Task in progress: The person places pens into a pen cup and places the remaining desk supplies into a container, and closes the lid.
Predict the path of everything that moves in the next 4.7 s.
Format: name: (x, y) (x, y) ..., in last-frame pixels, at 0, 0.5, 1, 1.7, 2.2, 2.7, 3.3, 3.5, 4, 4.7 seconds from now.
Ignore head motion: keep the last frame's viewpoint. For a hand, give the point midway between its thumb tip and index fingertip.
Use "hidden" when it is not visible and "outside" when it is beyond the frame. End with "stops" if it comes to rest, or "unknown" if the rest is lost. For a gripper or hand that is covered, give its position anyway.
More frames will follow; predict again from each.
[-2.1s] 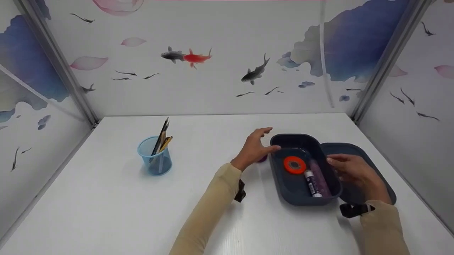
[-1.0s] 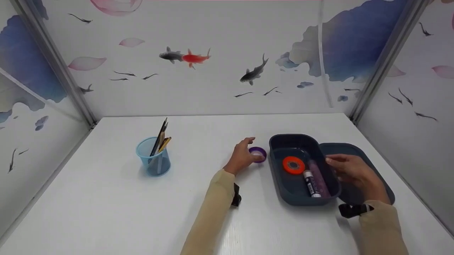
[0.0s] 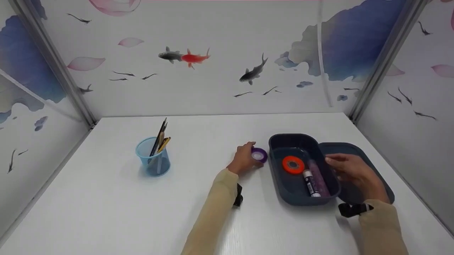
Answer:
purple tape roll: (259, 156) (256, 158) (259, 158) (271, 158) (288, 166) (296, 171) (293, 188) stops
left hand: (262, 154) (259, 154) (262, 154) (277, 157) (292, 165) (301, 170) (301, 167) (288, 150) (278, 161) (278, 165)
right hand: (326, 158) (326, 158) (326, 158) (326, 158) (326, 158) (326, 158) (327, 159) (327, 160) (326, 159) (344, 160)

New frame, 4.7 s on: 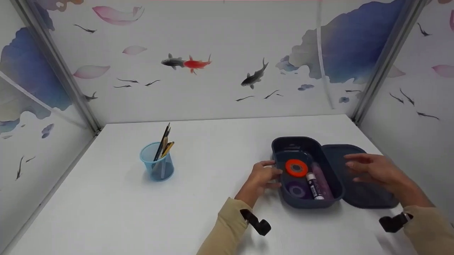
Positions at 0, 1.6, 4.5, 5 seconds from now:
right hand: (347, 161) (393, 184) unknown

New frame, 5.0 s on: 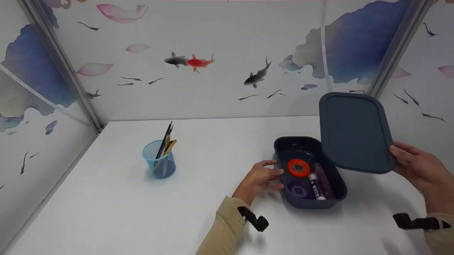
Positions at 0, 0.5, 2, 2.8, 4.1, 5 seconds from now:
dark blue container lid: hidden (333, 133) (310, 155) (310, 164) stops
left hand: (283, 167) (281, 166) (283, 155) (284, 163) (283, 163) (285, 161)

